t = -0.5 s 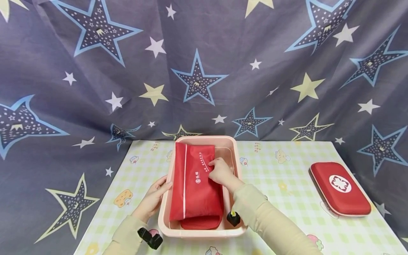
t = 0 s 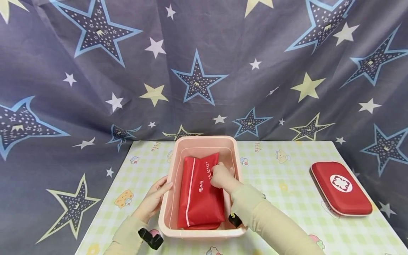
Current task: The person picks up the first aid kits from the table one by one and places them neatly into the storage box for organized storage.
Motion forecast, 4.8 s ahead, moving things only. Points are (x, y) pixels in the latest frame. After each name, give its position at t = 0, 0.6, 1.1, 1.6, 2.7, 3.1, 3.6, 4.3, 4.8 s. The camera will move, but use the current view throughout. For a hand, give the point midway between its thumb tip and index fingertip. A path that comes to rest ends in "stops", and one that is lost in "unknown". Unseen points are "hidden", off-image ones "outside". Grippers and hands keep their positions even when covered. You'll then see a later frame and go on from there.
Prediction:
right hand: (207, 178) (206, 188) (202, 190) (201, 190) (198, 190) (192, 185) (185, 174) (193, 153) (209, 156)

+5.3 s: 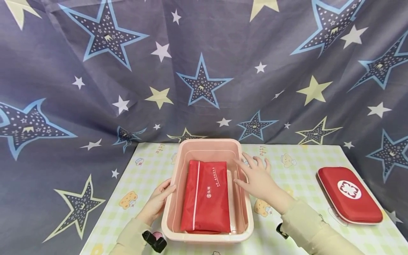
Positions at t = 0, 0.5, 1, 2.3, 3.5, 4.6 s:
red hard first aid case with white emblem: (349, 194) (349, 194) (349, 194) (349, 194) (346, 195) (327, 185)
right hand: (230, 169) (248, 171) (276, 175) (338, 183) (343, 197) (326, 186)

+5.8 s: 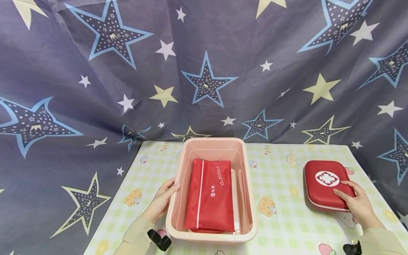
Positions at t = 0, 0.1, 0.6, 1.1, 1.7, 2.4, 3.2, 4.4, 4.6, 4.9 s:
red hard first aid case with white emblem: (328, 184) (326, 183) (316, 175) (303, 166) (294, 157) (275, 142) (240, 132) (208, 156) (206, 159) (205, 160)
right hand: (329, 180) (327, 179) (316, 176) (305, 168) (297, 159) (279, 147) (247, 136) (211, 155) (209, 157) (208, 157)

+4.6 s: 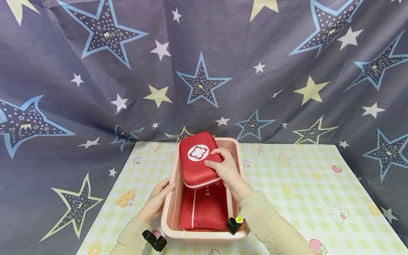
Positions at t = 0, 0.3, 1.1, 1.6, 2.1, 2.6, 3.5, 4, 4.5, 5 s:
red hard first aid case with white emblem: (201, 159) (201, 160) (198, 161) (201, 173) (200, 178) (201, 181) stops
right hand: (204, 156) (203, 157) (198, 154) (199, 162) (198, 168) (199, 175) (198, 181) (199, 179) (202, 177) unknown

